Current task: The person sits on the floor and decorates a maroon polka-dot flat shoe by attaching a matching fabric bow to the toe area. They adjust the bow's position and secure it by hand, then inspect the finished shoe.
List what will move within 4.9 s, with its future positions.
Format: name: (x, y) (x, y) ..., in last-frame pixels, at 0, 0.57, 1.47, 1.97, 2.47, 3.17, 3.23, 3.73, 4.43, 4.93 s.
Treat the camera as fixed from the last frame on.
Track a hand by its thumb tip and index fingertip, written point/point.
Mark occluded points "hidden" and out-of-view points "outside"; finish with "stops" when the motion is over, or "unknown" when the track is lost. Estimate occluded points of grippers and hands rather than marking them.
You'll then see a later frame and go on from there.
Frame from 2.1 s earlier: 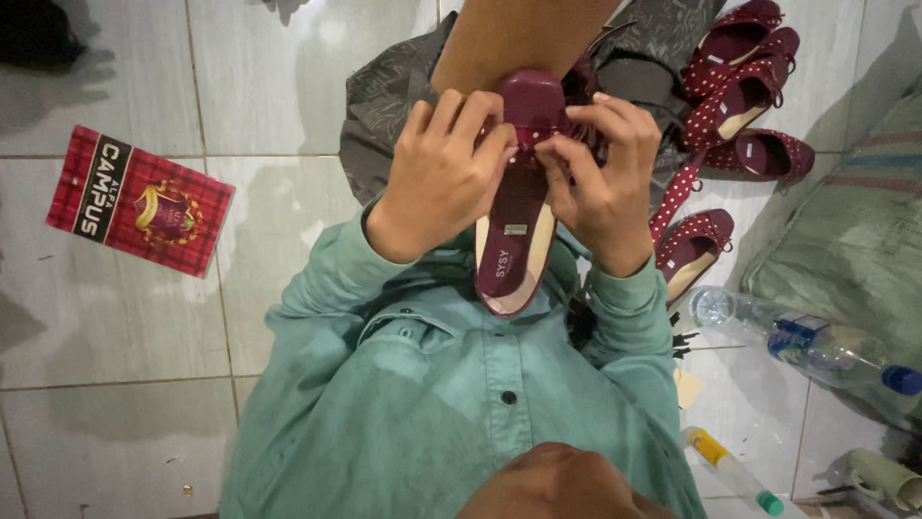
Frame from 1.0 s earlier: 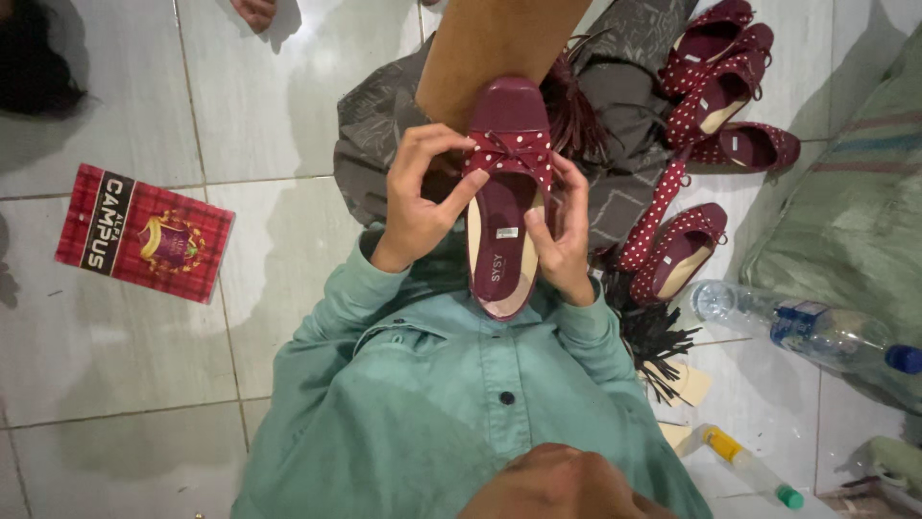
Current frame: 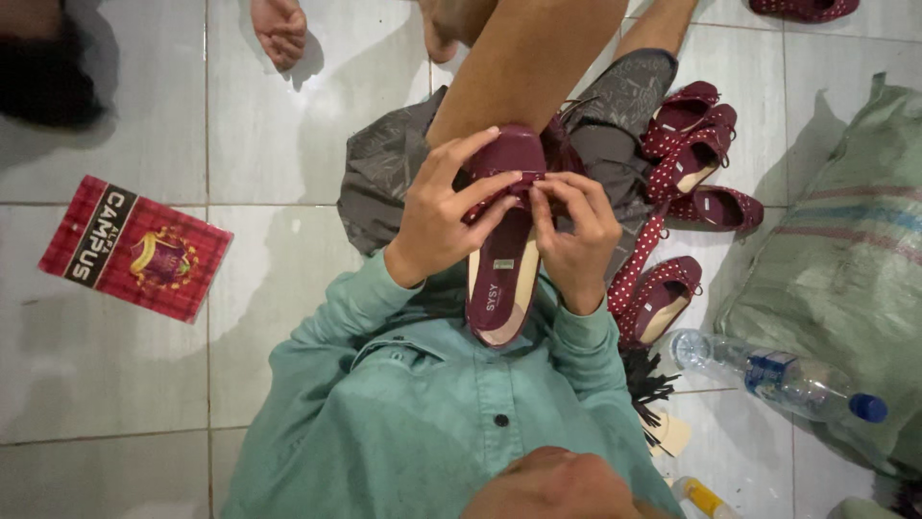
maroon polka-dot shoe with bow: (504, 235) (505, 234) (510, 223) (642, 238) (648, 275) stops
thin maroon cord: hidden hidden hidden hidden hidden hidden hidden (635, 179) (604, 167) (604, 177)
left hand: (510, 201)/(513, 174) (507, 193)/(505, 177) (504, 222)/(493, 171) (537, 223)/(542, 195) (557, 190)/(562, 170) (577, 182)/(587, 174) (586, 186)/(599, 178) (609, 186)/(624, 167) outside outside
right hand: (536, 189)/(545, 180) (540, 188)/(544, 186) (535, 245)/(563, 204) (654, 255)/(689, 241) (613, 214)/(633, 197) (570, 182)/(582, 167) (582, 175)/(591, 160) (622, 184)/(602, 171) (598, 155)/(582, 151) (604, 158)/(588, 155)

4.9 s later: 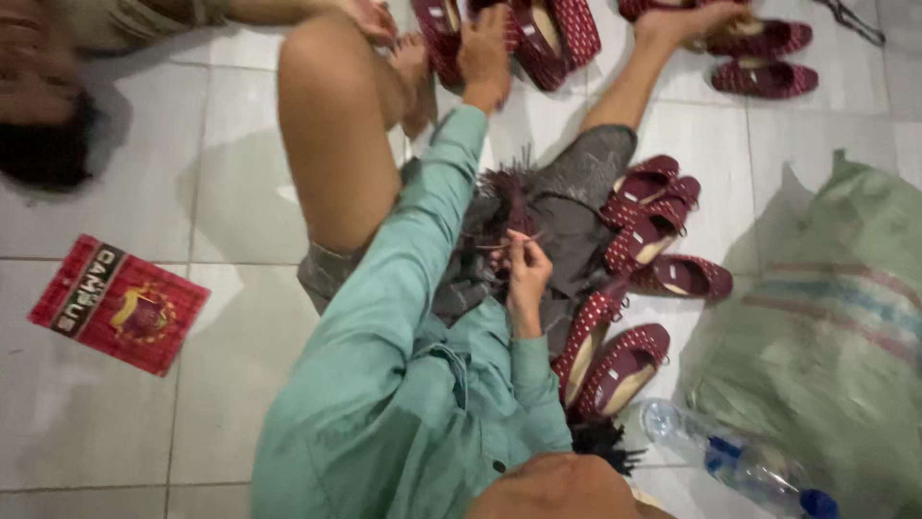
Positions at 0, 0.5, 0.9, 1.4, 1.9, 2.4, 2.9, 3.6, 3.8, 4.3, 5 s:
maroon polka-dot shoe without bow: (487, 29) (576, 183) (526, 263) (473, 245) (472, 250) stops
left hand: (487, 23)/outside (526, 284)/(538, 275) (485, 366)/(494, 306) (456, 295)/(464, 260) (461, 280)/(475, 255) (462, 265)/(473, 256) (462, 269)/(472, 258) (460, 265)/(477, 259) (461, 266)/(476, 261) (461, 269)/(474, 265) (448, 259)/(479, 261)
right hand: (515, 225)/(504, 221) (612, 218)/(591, 211) (567, 285)/(543, 261) (511, 278)/(499, 253) (509, 273)/(499, 247) (507, 266)/(498, 241) (504, 267)/(490, 242) (504, 269)/(491, 242) (506, 268)/(493, 243) (507, 270)/(490, 245) (489, 278)/(500, 275)

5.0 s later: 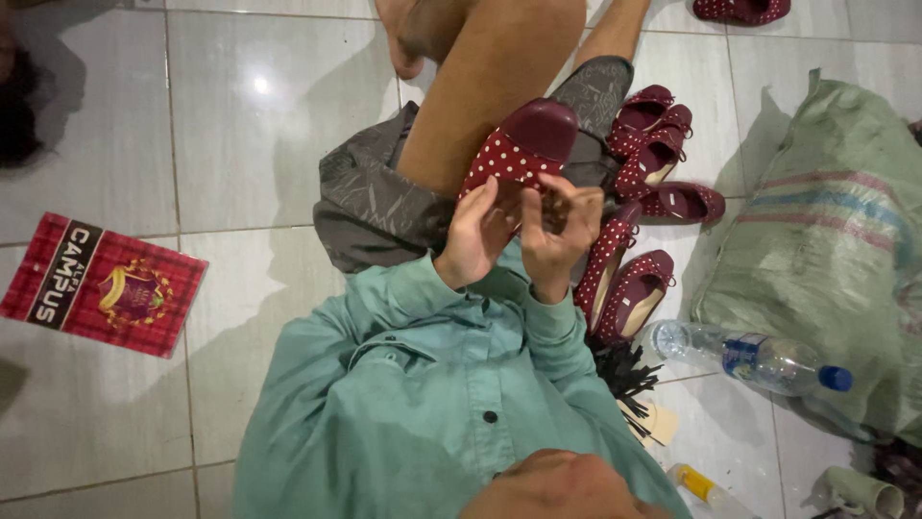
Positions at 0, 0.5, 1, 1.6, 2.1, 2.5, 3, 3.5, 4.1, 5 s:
thin maroon cord: hidden (500, 208) (535, 193) (617, 275) (591, 216) (611, 198) (600, 223) (602, 215) (588, 206) (595, 196)
left hand: (487, 180)/(519, 178) (478, 190)/(510, 176) (481, 200)/(504, 188) (496, 212)/(499, 201) (507, 210)/(510, 171) (504, 207)/(500, 195) (511, 186)/(520, 165) (515, 178)/(529, 167) stops
right hand: (536, 192)/(547, 187) (527, 173)/(536, 168) (537, 175)/(544, 174) (730, 219)/(719, 208) (642, 181)/(628, 194) (646, 200)/(617, 181) (584, 196)/(583, 179) (573, 177)/(583, 163) (561, 174)/(574, 165) (568, 174)/(561, 171)

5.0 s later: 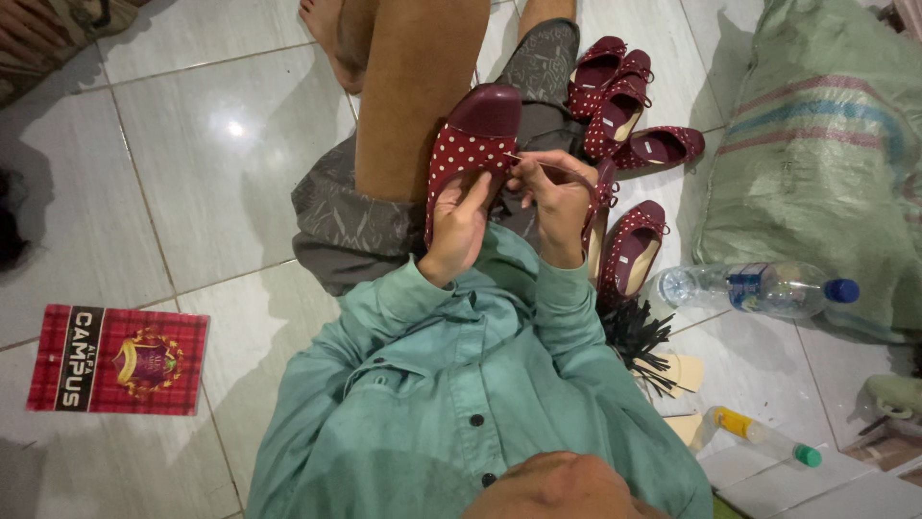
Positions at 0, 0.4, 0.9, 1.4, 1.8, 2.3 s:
thin maroon cord: (562, 173) (558, 177) (556, 197) (549, 204) (543, 205) (556, 197)
right hand: (529, 157)/(524, 155) (519, 163)/(519, 157) (510, 164)/(519, 156) (504, 163)/(512, 155) (498, 162)/(506, 153) (494, 161)/(506, 146)

